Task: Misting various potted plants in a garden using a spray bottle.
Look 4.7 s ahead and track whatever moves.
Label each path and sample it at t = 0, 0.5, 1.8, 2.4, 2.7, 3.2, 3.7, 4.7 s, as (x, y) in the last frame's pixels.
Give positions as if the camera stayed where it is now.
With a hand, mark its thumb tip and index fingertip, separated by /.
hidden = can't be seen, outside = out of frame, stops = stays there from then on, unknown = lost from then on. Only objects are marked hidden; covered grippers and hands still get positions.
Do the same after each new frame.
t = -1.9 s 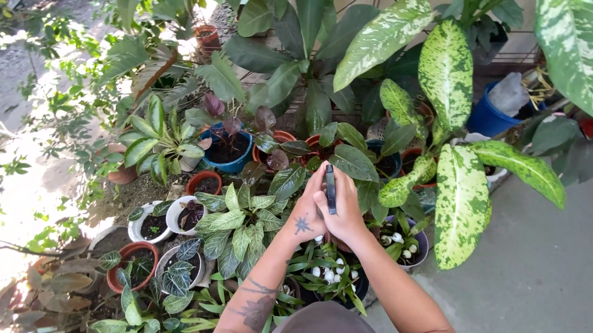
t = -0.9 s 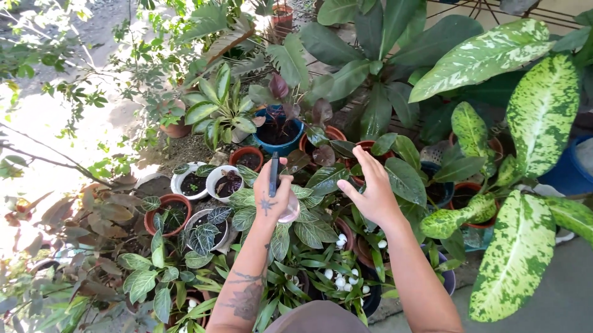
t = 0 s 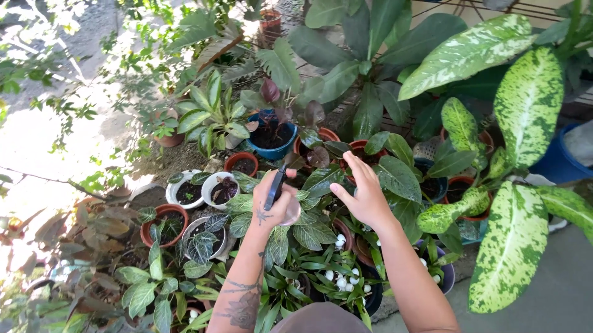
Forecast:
clear spray bottle with black trigger: (283, 200) (287, 202) (269, 238) (259, 249) stops
left hand: (284, 192)/(292, 176) (290, 193)/(298, 181) (273, 218)/(270, 202) (263, 227)/(264, 218) (257, 226)/(257, 217) (265, 227)/(269, 218) stops
right hand: (331, 186)/(344, 155) (338, 188)/(352, 158) (317, 206)/(328, 176) (305, 214)/(314, 184) (304, 213)/(313, 184) (307, 212)/(316, 183) (304, 214)/(313, 185) (303, 216)/(311, 188)

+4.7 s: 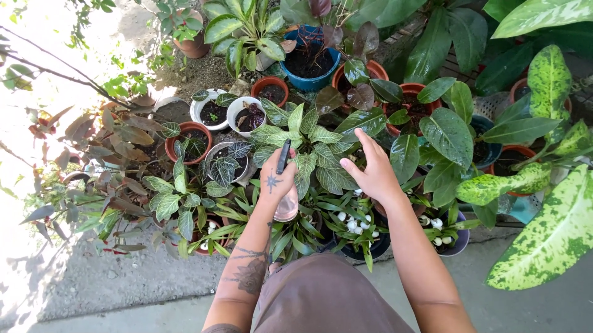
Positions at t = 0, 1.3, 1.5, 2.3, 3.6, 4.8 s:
clear spray bottle with black trigger: (285, 187) (285, 191) (282, 189) (290, 201) (293, 264) (304, 313)
left hand: (296, 166)/(296, 155) (294, 170)/(295, 160) (288, 168)/(289, 157) (297, 179)/(296, 170) (248, 242)/(236, 211) (259, 292)/(244, 263)
right hand: (342, 161)/(356, 130) (339, 167)/(353, 136) (337, 167)/(351, 136) (325, 185)/(333, 153) (289, 235)/(294, 229) (299, 289)/(299, 279)

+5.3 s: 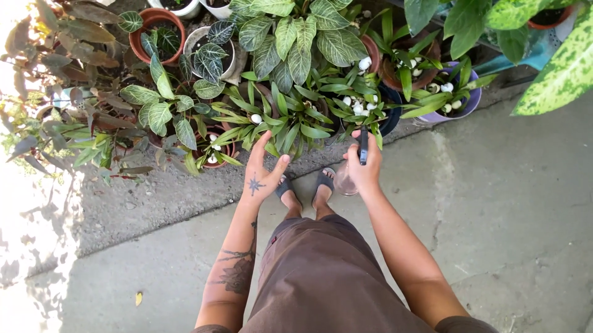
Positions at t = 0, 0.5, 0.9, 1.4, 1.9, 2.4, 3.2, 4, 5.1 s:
clear spray bottle with black trigger: (352, 170) (329, 180) (335, 178) (344, 174) (332, 182) (352, 195) (412, 221) (405, 215) (405, 218)
left hand: (287, 157)/(268, 132) (285, 160)/(266, 134) (285, 161)/(266, 136) (288, 161)/(269, 135) (285, 163)/(265, 137) (305, 169)/(291, 140) (373, 200)/(365, 170) (376, 196)/(368, 166) (380, 195)/(370, 164)
right hand: (355, 147)/(354, 137) (319, 161)/(316, 151) (329, 158)/(326, 149) (340, 153)/(339, 144) (324, 163)/(322, 153) (351, 174)/(351, 162) (419, 202)/(424, 193) (410, 195)/(414, 188) (407, 196)/(408, 191)

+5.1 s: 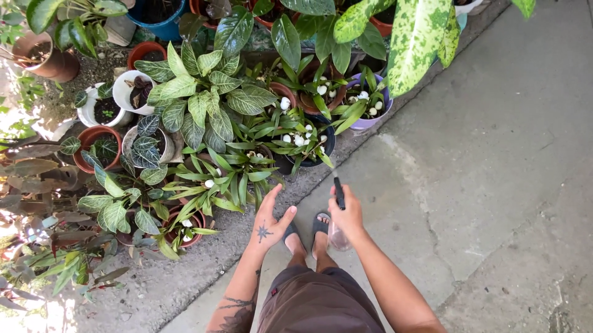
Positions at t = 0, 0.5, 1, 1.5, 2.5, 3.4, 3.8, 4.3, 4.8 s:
clear spray bottle with black trigger: (339, 220) (342, 215) (335, 214) (310, 210) (218, 254) (185, 290) (187, 299) stops
left hand: (295, 208)/(279, 184) (293, 206)/(278, 183) (293, 205)/(277, 182) (309, 226)/(294, 190) (221, 238)/(205, 224) (174, 276)/(163, 265) (171, 286)/(165, 278) (167, 290)/(164, 284) (166, 286)/(161, 277)
right hand: (332, 199)/(332, 195) (340, 194)/(340, 189) (330, 195)/(328, 189) (294, 196)/(304, 182) (233, 261)/(214, 219) (177, 250)/(166, 221) (173, 251)/(163, 222) (169, 254)/(159, 227) (169, 250)/(159, 221)

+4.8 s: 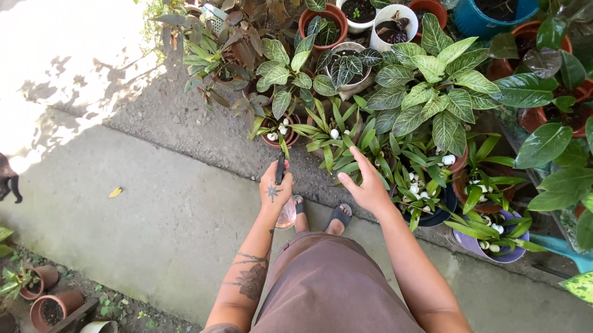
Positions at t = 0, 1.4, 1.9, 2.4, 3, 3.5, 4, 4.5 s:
clear spray bottle with black trigger: (284, 198) (301, 183) (296, 184) (291, 180) (291, 158) (337, 119) (363, 100) (358, 114)
left hand: (287, 177)/(290, 167) (309, 169)/(310, 154) (300, 165)/(303, 154) (297, 164)/(301, 152) (304, 136)/(299, 123) (362, 115)/(345, 89) (383, 108)/(376, 71) (342, 78)/(341, 47)
right hand: (340, 173)/(351, 147) (351, 164)/(367, 136) (351, 163)/(365, 136) (347, 162)/(365, 135) (329, 151)/(350, 122) (330, 139)/(350, 93) (347, 102)/(376, 71) (361, 87)/(377, 83)

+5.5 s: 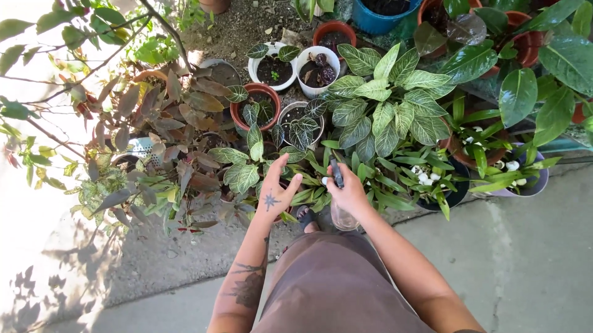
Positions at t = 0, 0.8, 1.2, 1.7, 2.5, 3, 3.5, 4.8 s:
clear spray bottle with black trigger: (342, 202) (349, 199) (341, 201) (352, 191) (336, 201) (361, 195) (360, 196) (309, 191)
left hand: (301, 175)/(288, 154) (301, 177)/(287, 157) (297, 175)/(282, 156) (298, 174)/(285, 154) (295, 177)/(281, 157) (303, 178)/(290, 157) (314, 180)/(303, 158) (323, 170)/(316, 151)
right hand: (326, 183)/(328, 175) (335, 179)/(339, 172) (328, 183)/(328, 177) (345, 170)/(348, 165) (319, 183)/(322, 174) (355, 172)/(358, 166) (352, 175)/(357, 166) (333, 183)/(346, 146)

